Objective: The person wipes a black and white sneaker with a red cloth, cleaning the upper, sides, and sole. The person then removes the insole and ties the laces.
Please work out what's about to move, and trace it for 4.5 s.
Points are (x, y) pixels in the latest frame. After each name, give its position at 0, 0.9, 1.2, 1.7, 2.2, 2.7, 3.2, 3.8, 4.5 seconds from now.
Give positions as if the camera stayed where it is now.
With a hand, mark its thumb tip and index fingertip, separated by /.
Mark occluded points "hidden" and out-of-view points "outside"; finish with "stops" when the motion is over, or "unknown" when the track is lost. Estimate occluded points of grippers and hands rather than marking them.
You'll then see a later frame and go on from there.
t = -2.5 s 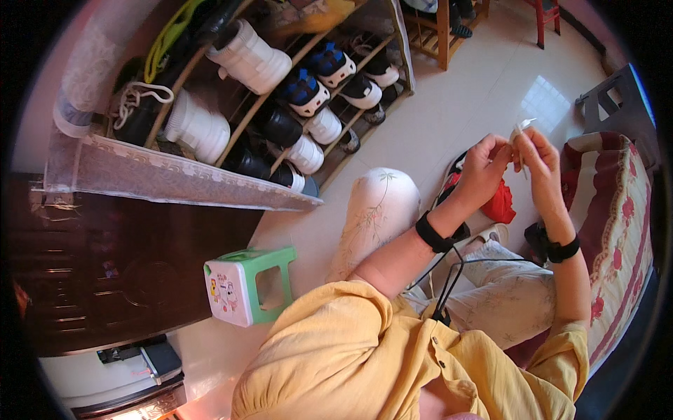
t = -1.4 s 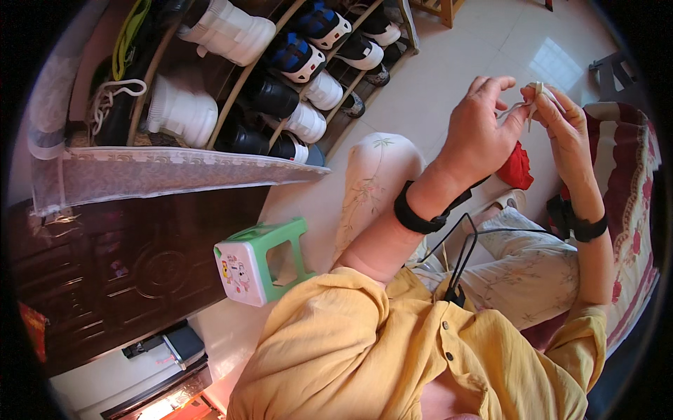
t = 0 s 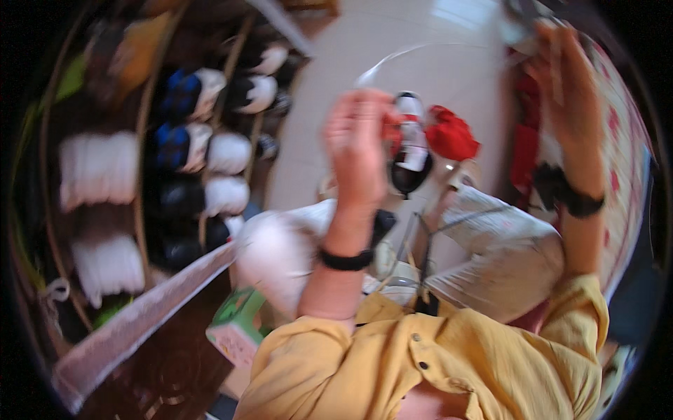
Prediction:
white shoelace: (410, 49) (402, 106) (399, 102) (385, 91) (375, 64) (396, 97) (407, 104) (410, 117) (401, 123)
left hand: (368, 97)/(384, 97) (339, 75)/(350, 87) (372, 92)/(385, 99) (363, 63)/(376, 66) (368, 64)/(379, 79) (328, 89)/(326, 83) (256, 95)/(252, 91) (378, 131)/(380, 131) (389, 129)/(387, 128)
right hand: (566, 54)/(545, 26) (467, 58)/(456, 51) (414, 86)/(412, 93) (396, 86)/(392, 91) (380, 98)/(363, 92) (449, 10)/(436, 19) (517, 29)/(505, 34) (437, 113)/(439, 115) (407, 137)/(400, 138)

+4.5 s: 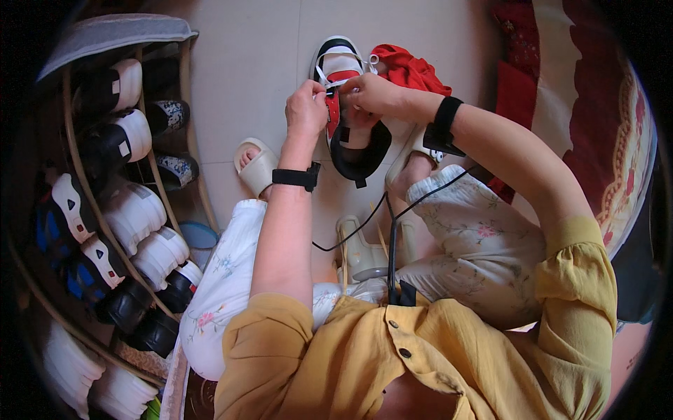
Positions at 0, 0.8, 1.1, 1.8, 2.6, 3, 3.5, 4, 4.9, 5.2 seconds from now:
black, white and red sneaker: (348, 108) (348, 112) (348, 111) (348, 115) (346, 117) (346, 120) (352, 127) (314, 117) (319, 118) (321, 117)
white shoelace: (336, 80) (334, 79) (337, 78) (329, 85) (342, 79) (315, 101) (321, 99) (340, 88) (382, 59) (366, 82)
left hand: (322, 91)/(319, 90) (324, 90)/(322, 87) (326, 90)/(327, 84) (322, 95)/(319, 94) (329, 105)/(322, 97) (351, 121)/(333, 124) (338, 118)/(329, 116) (295, 113)/(287, 113) (298, 111)/(281, 100) (307, 106)/(291, 88)
right hand: (347, 99)/(339, 99) (343, 94)/(335, 94) (342, 97)/(333, 96) (339, 104)/(333, 99) (342, 106)/(342, 103) (341, 107)/(342, 100) (353, 100)/(352, 98) (445, 76)/(441, 76) (544, 46)/(544, 45) (472, 69)/(473, 64)

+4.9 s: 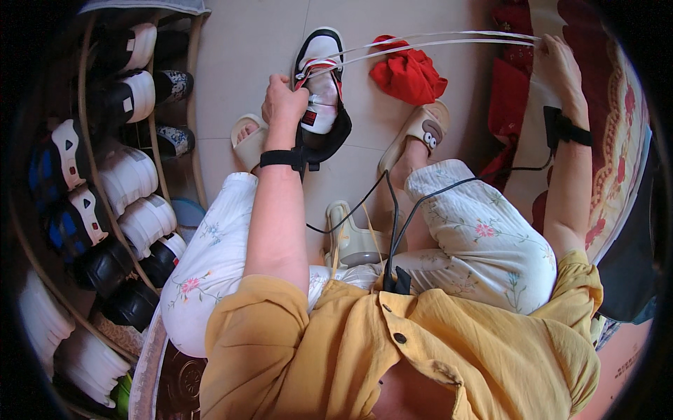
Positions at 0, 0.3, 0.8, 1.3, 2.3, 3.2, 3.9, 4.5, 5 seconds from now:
black, white and red sneaker: (321, 94) (323, 93) (331, 94) (334, 92) (346, 81) stops
white shoelace: (384, 50) (368, 66) (351, 47) (341, 63) (345, 70) (303, 49) (349, 36) (311, 30) (319, 40)
left hand: (300, 91)/(284, 81) (309, 88)/(295, 70) (314, 91)/(298, 78) (312, 84)/(300, 76) (324, 41)/(325, 30) (233, 40)/(232, 42) (356, 36)/(361, 39) (299, 31)/(306, 31) (328, 42)/(330, 44)
right hand: (539, 47)/(540, 46) (469, 60)/(471, 56) (338, 82)/(340, 71) (357, 88)/(358, 92) (347, 29)/(357, 37) (401, 18)/(405, 30) (357, 11)/(347, 23) (346, 50)/(345, 47) (327, 43)/(325, 39)

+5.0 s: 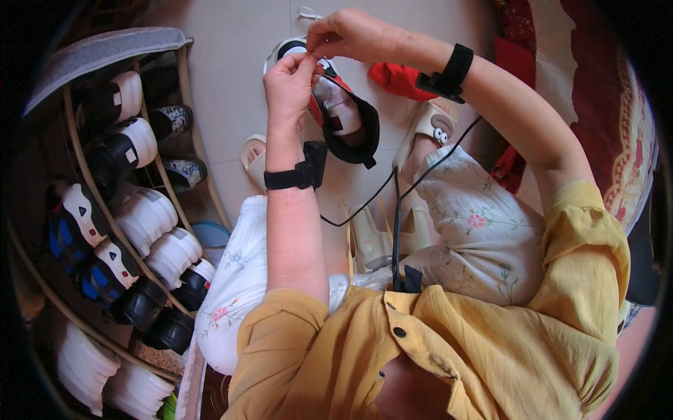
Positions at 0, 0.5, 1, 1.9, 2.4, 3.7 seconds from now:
white shoelace: (305, 52) (318, 52) (316, 57) (320, 58) (320, 59) (326, 61)
left hand: (314, 53)/(318, 54) (328, 73)/(330, 76) (332, 85)/(327, 83) (334, 91)/(329, 78) (337, 89)/(332, 79) (339, 92)/(336, 84)
right hand: (314, 55)/(311, 50) (340, 64)/(338, 63) (339, 68)/(337, 66) (341, 78)/(339, 74) (337, 76)/(335, 73) (345, 78)/(343, 76)

